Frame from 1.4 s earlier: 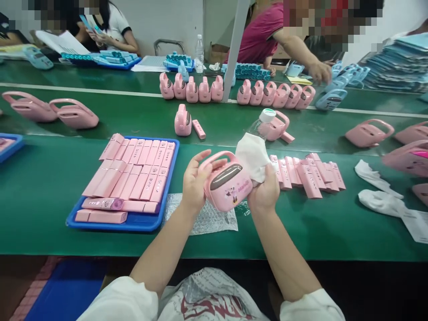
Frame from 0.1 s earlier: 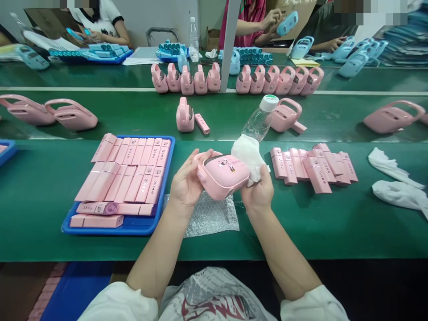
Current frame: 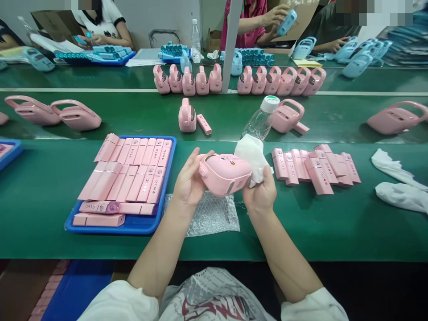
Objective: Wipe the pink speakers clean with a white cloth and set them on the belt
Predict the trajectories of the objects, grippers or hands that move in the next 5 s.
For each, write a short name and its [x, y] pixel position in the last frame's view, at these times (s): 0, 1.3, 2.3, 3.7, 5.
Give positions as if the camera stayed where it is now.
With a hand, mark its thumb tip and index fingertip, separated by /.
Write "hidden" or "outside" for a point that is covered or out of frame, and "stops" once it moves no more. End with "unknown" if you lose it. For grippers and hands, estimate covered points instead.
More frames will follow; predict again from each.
pink speaker with handle: [225, 174] hidden hidden hidden [203, 179]
white cloth: [251, 156] [200, 182] [197, 182] [195, 185] [229, 185]
right hand: [266, 164]/[257, 163] [209, 204]/[198, 183] [208, 203]/[199, 181] [202, 204]/[198, 182] [226, 195]/[218, 178]

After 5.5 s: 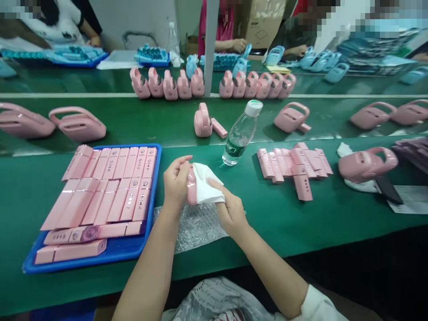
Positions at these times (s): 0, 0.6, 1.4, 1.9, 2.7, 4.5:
pink speaker with handle: [193, 185] [235, 183] [257, 177] [253, 177] [256, 179] [256, 179]
pink speaker with handle: [80, 125] [80, 125] [80, 125] [80, 125] [94, 122] [199, 211]
white cloth: [207, 184] [226, 205] [248, 231] [246, 228] [306, 103] [316, 115]
clear plastic bottle with green label: [241, 135] [241, 135] [241, 135] [241, 135] [241, 135] [256, 139]
left hand: [190, 162]/[192, 158] [252, 196]/[262, 187] [271, 192]/[275, 169] [271, 196]/[272, 176] [91, 111]/[86, 109] [177, 171]/[184, 157]

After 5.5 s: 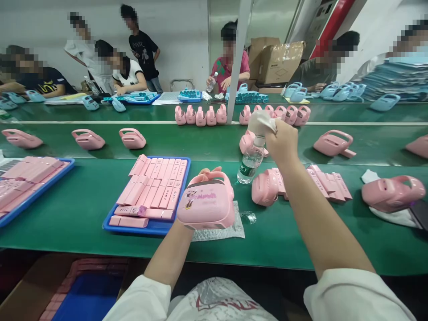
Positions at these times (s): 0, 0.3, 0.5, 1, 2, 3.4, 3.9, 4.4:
pink speaker with handle: [206, 202] [210, 199] [215, 197] [216, 193] [216, 194] [215, 197] [214, 198] [214, 201]
white cloth: [261, 123] [253, 150] [235, 175] [225, 182] hidden [236, 189] [238, 190] [228, 194]
left hand: [208, 176]/[206, 177] [202, 177]/[202, 174] [217, 187]/[212, 184] [218, 184]/[216, 176] [216, 182]/[214, 175] [218, 190]/[216, 178] [211, 188]/[210, 177] [214, 187]/[213, 179]
right hand: [268, 129]/[267, 135] [261, 152]/[253, 155] [241, 177]/[233, 172] [224, 197]/[217, 183] unknown

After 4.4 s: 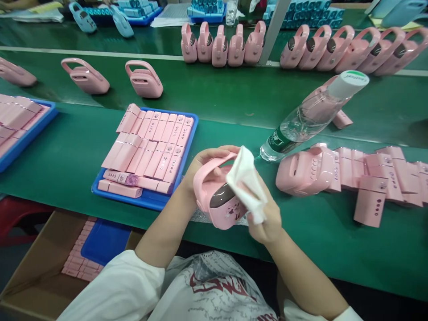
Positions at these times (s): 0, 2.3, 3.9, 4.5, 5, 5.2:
pink speaker with handle: [222, 193] [226, 94] [216, 86] stops
pink speaker with handle: [144, 80] [144, 80] [172, 83] [220, 184] [218, 183] [214, 183]
white cloth: [247, 183] [367, 241] hidden [239, 148] [227, 162] [227, 185]
pink stick microphone: [370, 202] [388, 209] [233, 99] stops
left hand: [227, 174]/[227, 158] [231, 74]/[230, 72] [162, 57]/[178, 58] [215, 165]/[230, 158] [218, 164]/[219, 147] [220, 164]/[222, 149]
right hand: [243, 219]/[231, 191] [376, 224]/[370, 232] unknown

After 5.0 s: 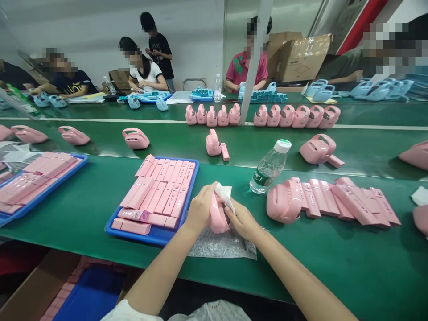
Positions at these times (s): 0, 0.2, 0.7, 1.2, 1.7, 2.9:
pink speaker with handle: [219, 214] [216, 214] [214, 215] [214, 216] [213, 213] [207, 222]
white cloth: [225, 195] [226, 213] [225, 222] [223, 227] [236, 204] [241, 204]
left hand: [218, 198]/[218, 184] [220, 198]/[220, 186] [218, 198]/[217, 185] [218, 198]/[217, 184] [212, 190]/[213, 183] [214, 202]/[219, 192]
right hand: [225, 214]/[215, 196] [227, 226]/[214, 207] [225, 234]/[213, 215] [223, 239]/[213, 217] [247, 206]/[227, 200] [248, 200]/[236, 194]

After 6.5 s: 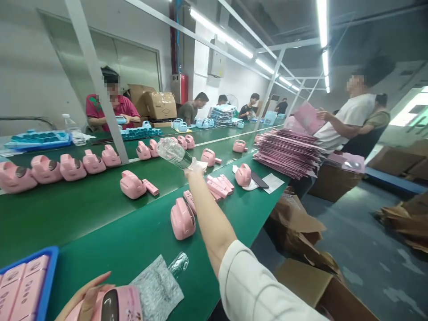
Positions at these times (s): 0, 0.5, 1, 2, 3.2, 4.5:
white cloth: [198, 166] hidden hidden [131, 235] outside [166, 300]
clear plastic bottle with green label: [175, 152] hidden hidden [169, 188] stops

